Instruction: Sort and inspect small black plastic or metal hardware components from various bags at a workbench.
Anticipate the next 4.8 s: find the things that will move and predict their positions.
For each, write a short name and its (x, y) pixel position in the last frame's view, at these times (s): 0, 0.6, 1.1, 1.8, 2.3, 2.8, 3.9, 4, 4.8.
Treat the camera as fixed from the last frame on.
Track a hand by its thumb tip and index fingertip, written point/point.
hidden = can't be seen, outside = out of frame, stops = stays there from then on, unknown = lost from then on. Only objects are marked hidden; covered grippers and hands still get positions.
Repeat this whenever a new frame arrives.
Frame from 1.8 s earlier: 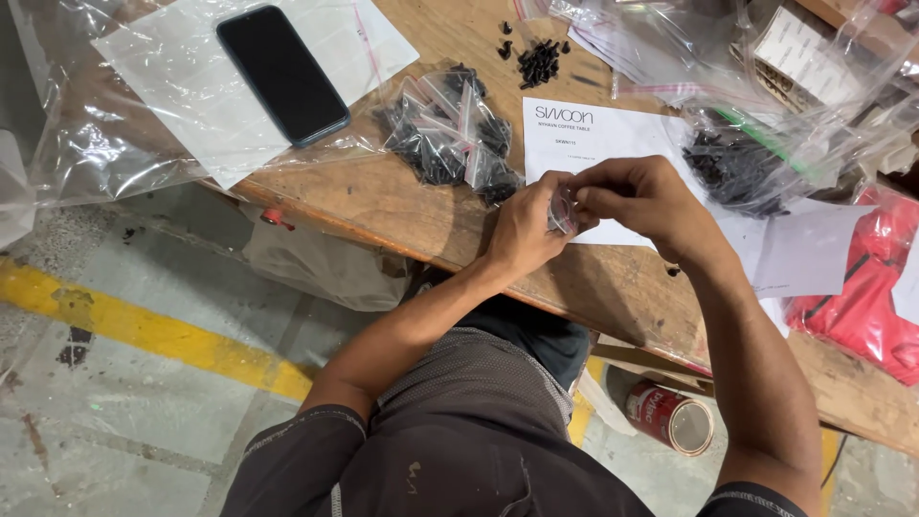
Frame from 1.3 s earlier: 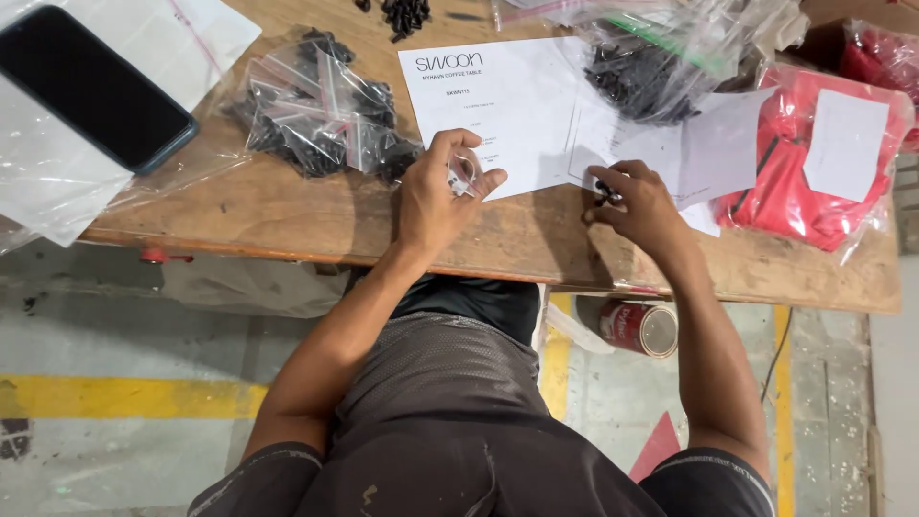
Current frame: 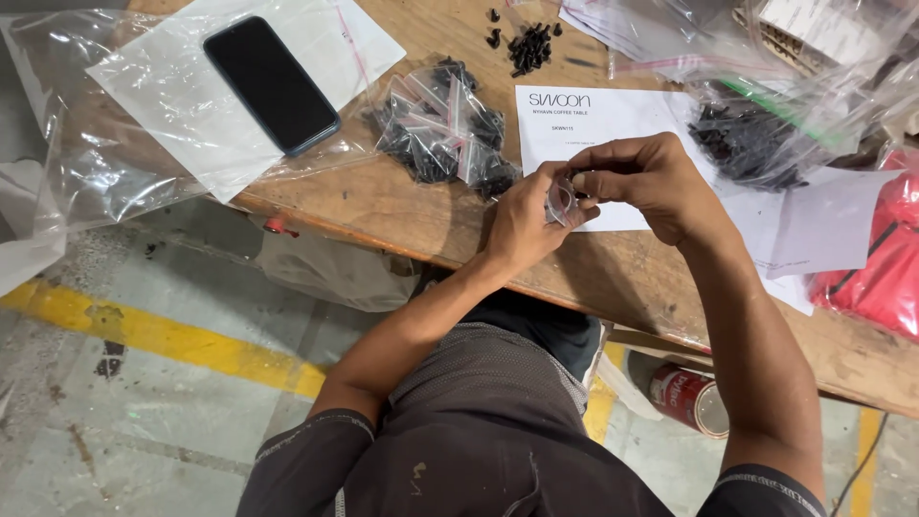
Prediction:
small zip bag of black hardware: (560, 203) (557, 203) (559, 203) (557, 200) (571, 198) (597, 205) (587, 213) stops
left hand: (595, 213)/(570, 174) (597, 214)/(568, 181) (581, 212)/(566, 171) (582, 205)/(568, 166) (579, 210)/(565, 141) (585, 194)/(574, 162) (589, 201)/(566, 176) (590, 201)/(567, 178) (582, 203)/(563, 183)
right hand: (586, 185)/(574, 163) (593, 188)/(583, 171) (572, 187)/(562, 171) (594, 184)/(584, 156) (587, 196)/(581, 186) (600, 203)/(597, 195) stops

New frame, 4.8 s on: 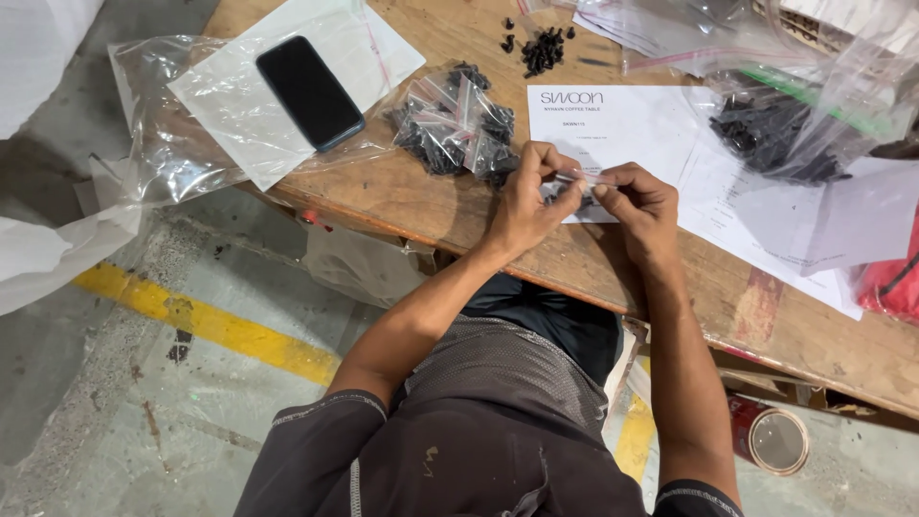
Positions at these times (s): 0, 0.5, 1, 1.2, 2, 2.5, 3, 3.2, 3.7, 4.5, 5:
small zip bag of black hardware: (574, 192) (570, 199) (553, 171) (499, 153) (416, 21) (399, 6) stops
small zip bag of black hardware: hidden hidden (466, 63) (466, 63) (517, 27) (463, 10) outside outside outside hidden hidden
small zip bag of black hardware: hidden hidden hidden hidden (459, 59) (459, 59) (450, 54) (449, 73) (444, 23) (443, 7) hidden
small zip bag of black hardware: hidden hidden hidden hidden hidden hidden hidden hidden (451, 81) (457, 58) (436, 13)
left hand: (580, 187)/(560, 168) (582, 196)/(564, 167) (544, 163)/(551, 161) (483, 130)/(493, 136) outside (473, 7)/outside (430, 15)/(421, 5) (429, 43)/(422, 28) (455, 125)/(453, 100) (440, 112)/(428, 87) (443, 112)/(424, 98)
right hand: (601, 192)/(598, 184) (601, 198)/(606, 194) (588, 105)/(589, 86) (516, 80)/(476, 49) outside outside (474, 67)/(444, 40) (478, 72)/(450, 59) outside (474, 63)/(466, 59) outside

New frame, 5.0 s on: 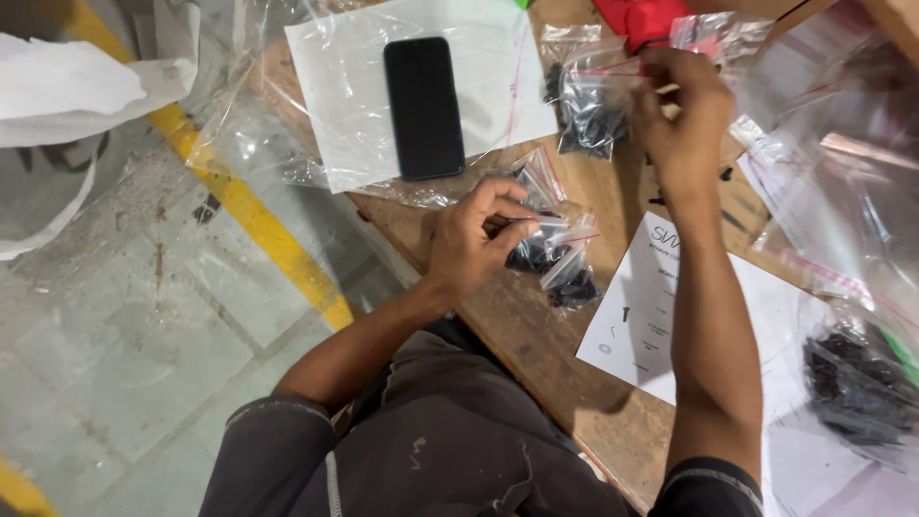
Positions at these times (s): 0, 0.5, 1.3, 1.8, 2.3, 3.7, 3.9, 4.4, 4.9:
small zip bag of black hardware: (534, 238) (542, 207) (577, 126) (577, 126) hidden hidden hidden hidden hidden
small zip bag of black hardware: hidden (553, 245) (555, 252) (572, 97) (561, 113) hidden hidden hidden hidden
small zip bag of black hardware: hidden hidden (533, 219) (534, 237) (530, 228) (589, 118) (589, 118) hidden hidden
small zip bag of black hardware: (570, 281) (570, 281) (570, 281) (570, 281) (570, 281) (572, 281) (597, 172) (572, 142) (572, 142)
small zip bag of black hardware: (536, 181) (536, 181) (536, 181) (536, 181) (536, 181) (524, 196) (524, 202) (506, 209) (542, 202)
left hand: (533, 222)/(523, 196) (543, 187)/(528, 149) (544, 240)/(542, 227) (535, 237)/(531, 211) (522, 241)/(510, 209) (518, 243)/(510, 207) (518, 244)/(507, 200) (483, 218)/(496, 198) (470, 210)/(477, 187)
right hand: (630, 96)/(637, 76) (583, 189)/(567, 182) (572, 237)/(559, 216) (600, 87)/(597, 79) (594, 125)/(593, 100) (585, 264)/(566, 250) (626, 190)/(615, 184) (556, 198)/(547, 171) (584, 184)/(572, 170)

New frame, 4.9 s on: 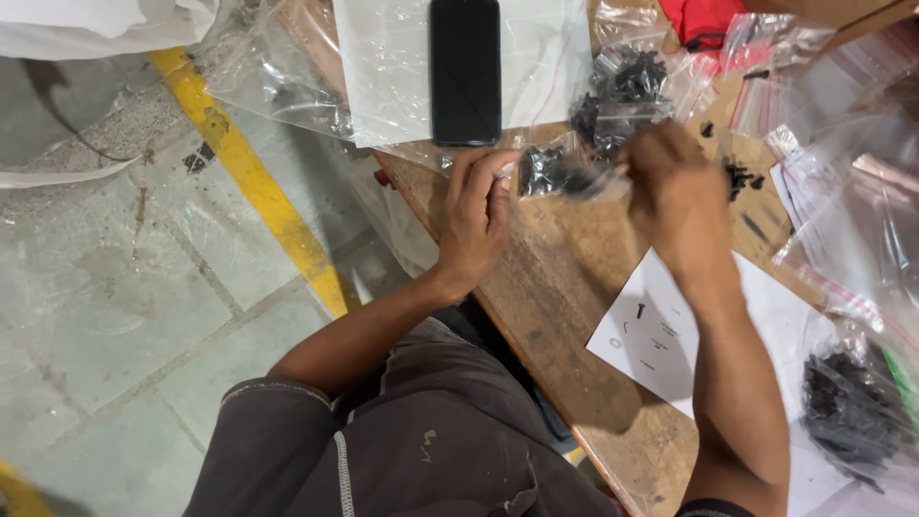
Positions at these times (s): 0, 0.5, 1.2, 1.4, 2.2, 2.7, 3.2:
small zip bag of black hardware: (589, 178) (633, 92) (692, 85) (692, 85) hidden hidden hidden
small zip bag of black hardware: (538, 169) (538, 169) (629, 112) (625, 89) hidden hidden hidden
left hand: (505, 179)/(517, 154) (506, 182)/(529, 164) (516, 170)/(530, 161) (518, 173)/(531, 159) (600, 231)/(623, 231) (803, 372)/(847, 392) (788, 359)/(787, 353)
right hand: (635, 164)/(625, 147) (628, 123)/(610, 90) (602, 179)/(595, 163) (600, 142)/(578, 135) (896, 447)/outside outside outside

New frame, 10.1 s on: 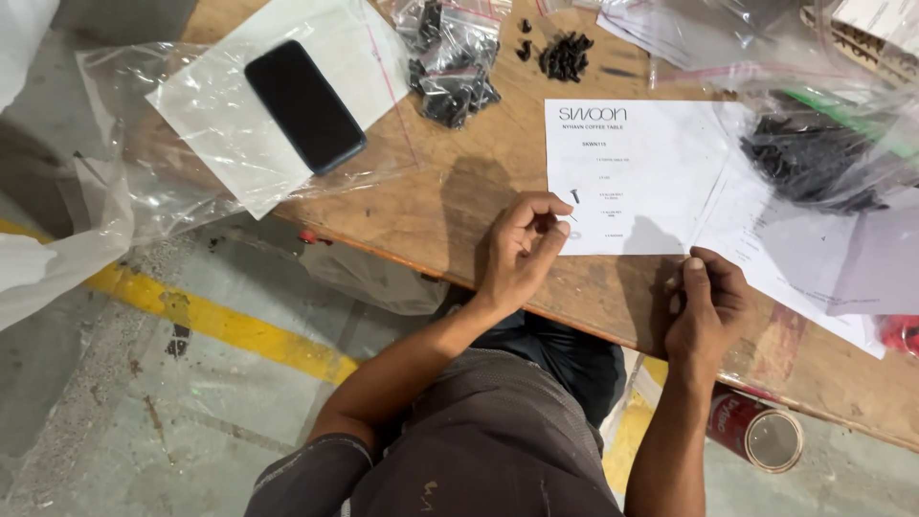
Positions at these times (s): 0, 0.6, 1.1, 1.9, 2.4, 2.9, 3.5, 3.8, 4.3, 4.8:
left hand: (565, 227)/(566, 210) (582, 229)/(586, 217) (584, 223)/(585, 212) (587, 217)/(587, 203) (591, 225)/(593, 212) (596, 222)/(596, 210) (595, 221)/(596, 210) (593, 220)/(593, 210) (591, 209)/(593, 199) (590, 210)/(593, 200)
right hand: (693, 262)/(694, 252) (708, 259)/(708, 247) (708, 249)/(706, 238) (707, 233)/(703, 228) (716, 252)/(718, 240) (718, 245)/(716, 234) (711, 232)/(708, 224) stops

